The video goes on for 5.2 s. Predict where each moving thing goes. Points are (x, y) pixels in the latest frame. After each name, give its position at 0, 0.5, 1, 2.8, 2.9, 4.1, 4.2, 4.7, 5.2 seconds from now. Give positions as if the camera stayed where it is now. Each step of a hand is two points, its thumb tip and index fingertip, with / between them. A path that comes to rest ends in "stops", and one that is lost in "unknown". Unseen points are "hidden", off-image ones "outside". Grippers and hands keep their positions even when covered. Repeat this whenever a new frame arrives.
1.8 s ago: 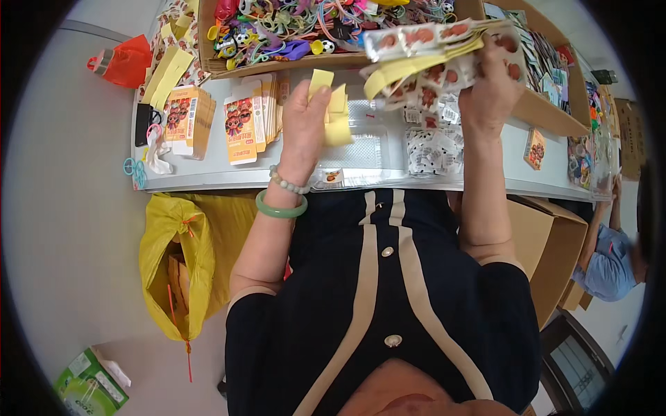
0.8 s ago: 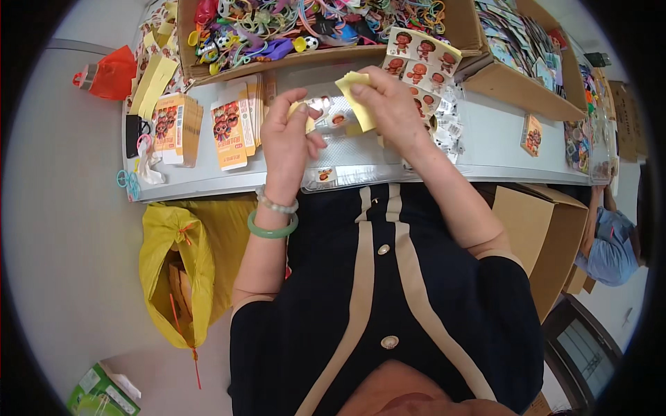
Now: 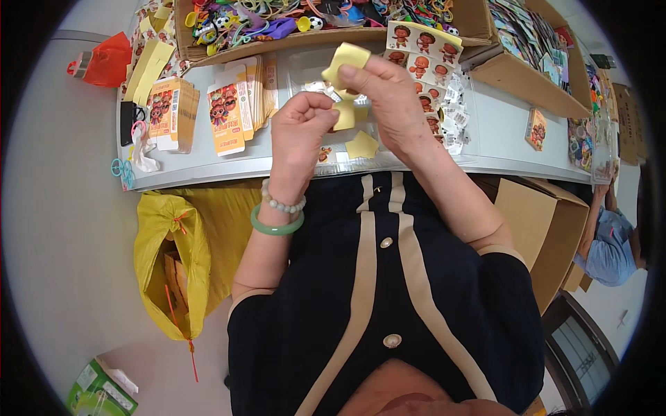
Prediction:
stack of cartoon sticker sheets: (423, 58) (423, 58) (439, 67) (441, 75) stops
bunch of yellow-backed sticker pieces: (347, 67) (337, 132) (337, 132) hidden hidden hidden hidden hidden hidden
bunch of cartoon sticker strips: hidden hidden hidden (322, 87) (319, 86) (304, 83) (303, 83) (346, 91) (319, 104)
left hand: (335, 110)/(333, 101) (304, 118)/(303, 106) (335, 119)/(329, 99) (324, 81)/(348, 100) (323, 79)/(349, 98) (352, 107)/(349, 104) (348, 107)/(344, 107) (351, 104)/(363, 127) (346, 118)/(353, 119)
right hand: (340, 74)/(329, 75) (432, 98)/(439, 72) (442, 84)/(436, 72) (389, 53)/(378, 47) (385, 56)/(373, 49) (351, 68)/(346, 53) (354, 73)/(356, 56) (355, 63)/(352, 65) (354, 81)/(355, 69)

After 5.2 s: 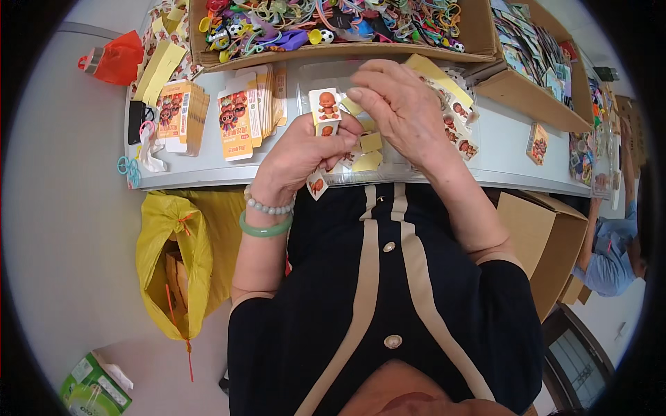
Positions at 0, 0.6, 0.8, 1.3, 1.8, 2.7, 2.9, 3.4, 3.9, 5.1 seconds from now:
bunch of cartoon sticker strips: (326, 116) (317, 115) (321, 102) (336, 110) (359, 114) hidden hidden hidden hidden hidden
bunch of yellow-backed sticker strips: hidden hidden hidden hidden hidden (427, 118) (433, 111) (383, 103) (327, 93) (392, 94)
left hand: (351, 131)/(358, 132) (315, 88)/(343, 89) (309, 81)/(334, 65) (303, 80)/(350, 75) (329, 120)/(319, 85) (354, 125)/(353, 115) (364, 138)/(363, 133) (395, 115)/(392, 95) (331, 94)/(335, 82) (338, 112)/(341, 119)
right hand: (360, 95)/(361, 83) (367, 90)/(372, 81) (343, 124)/(339, 117) (350, 121)/(344, 124) (363, 120)/(353, 110) (442, 119)/(448, 108) (464, 112)/(462, 113) (403, 92)/(398, 86) (361, 107)/(366, 114) (381, 77)/(380, 71)

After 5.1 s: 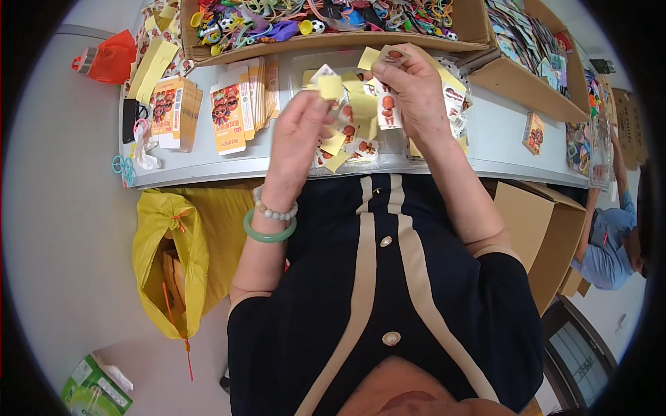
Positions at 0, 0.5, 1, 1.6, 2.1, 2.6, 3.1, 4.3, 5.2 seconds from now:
bunch of yellow-backed sticker strips: (385, 83) (378, 52) (334, 99) (330, 106) (324, 105) (350, 113) (360, 96) (353, 93) (324, 97)
left hand: (330, 102)/(334, 109) (335, 108)/(340, 109) (304, 95)/(311, 93) (302, 96)/(314, 91) (295, 96)/(307, 114) (317, 102)/(327, 121) (330, 132)/(318, 110) (347, 113)/(352, 121) (308, 99)/(314, 102)
right hand: (374, 66)/(372, 61) (371, 48)/(371, 39) (338, 116)/(340, 107) (335, 122)/(329, 108) (342, 133)/(342, 132) (341, 120)/(335, 108) (355, 81)/(346, 76) (351, 69)/(332, 85) (345, 120)/(342, 109)

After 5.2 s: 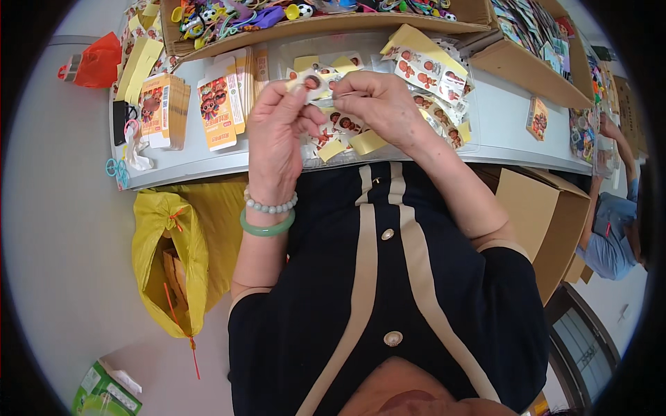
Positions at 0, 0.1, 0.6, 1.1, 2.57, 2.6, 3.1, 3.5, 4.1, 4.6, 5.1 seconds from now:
bunch of yellow-backed sticker strips: (317, 83) (298, 81) hidden hidden hidden hidden hidden hidden hidden hidden hidden
left hand: (300, 86)/(307, 88) (295, 88)/(296, 87) (318, 112)/(313, 97) (361, 128)/(359, 114) (328, 139)/(325, 122) (331, 147)/(328, 130) (328, 145)/(319, 141) (319, 126)/(317, 118) (330, 113)/(326, 104) (307, 110)/(312, 111) (319, 127)/(320, 109)
right hand: (341, 106)/(338, 95) (345, 98)/(344, 84) (378, 133)/(358, 119) (343, 99)/(342, 112) (358, 109)/(351, 92) (359, 120)/(348, 105) (357, 118)/(353, 112) (344, 127)/(333, 122) (345, 111)/(336, 106) (351, 94)/(344, 88) (367, 107)/(362, 88)

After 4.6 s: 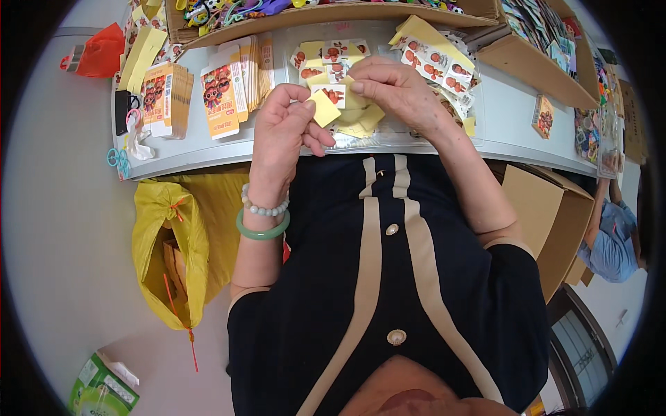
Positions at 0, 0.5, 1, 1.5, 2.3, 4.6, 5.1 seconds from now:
stack of cartoon sticker sheets: (435, 57) (435, 57) (425, 53) (419, 51) (367, 66) (330, 89) (301, 86)
left hand: (310, 100)/(316, 102) (322, 118)/(323, 99) (342, 123)/(340, 106) (356, 126)/(353, 116) (371, 92)/(364, 69) (340, 81)/(337, 68) (315, 71)/(321, 70)
right hand: (355, 85)/(348, 79) (371, 98)/(366, 79) (452, 63)/(456, 46) (431, 65)/(439, 29) (367, 70)/(356, 55) (376, 80)/(370, 76) (366, 58)/(369, 67)

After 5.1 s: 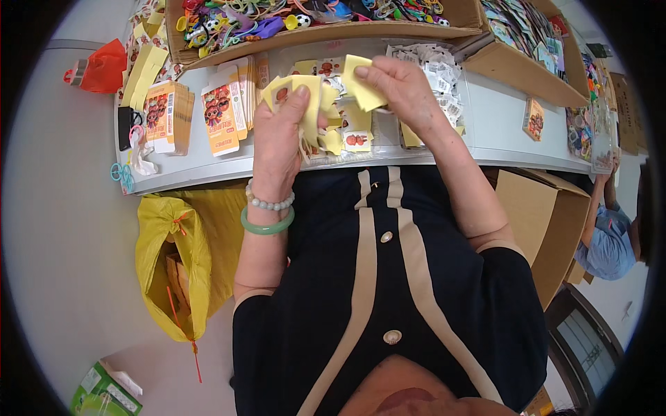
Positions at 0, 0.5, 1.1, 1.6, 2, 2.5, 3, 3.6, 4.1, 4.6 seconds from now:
stack of cartoon sticker sheets: (297, 104) (335, 122) (331, 102) (336, 104) (312, 103) (326, 96) (342, 105) (289, 92) (309, 113) (293, 100)
left hand: (308, 90)/(314, 88) (351, 116)/(357, 103) (327, 94)/(336, 85) (347, 108)/(346, 99) (306, 92)/(302, 73) (317, 90)/(311, 83) (335, 100)/(326, 79) (294, 83)/(295, 87) (283, 71)/(301, 53) (284, 79)/(291, 72)
right hand: (357, 74)/(360, 83) (334, 100)/(331, 91) (349, 75)/(344, 69) (354, 65)/(352, 70) (362, 88)/(352, 75) (335, 110)/(340, 115) (355, 112)/(344, 107) (352, 120)/(358, 125) (336, 116)/(330, 113) (334, 151)/(340, 146)

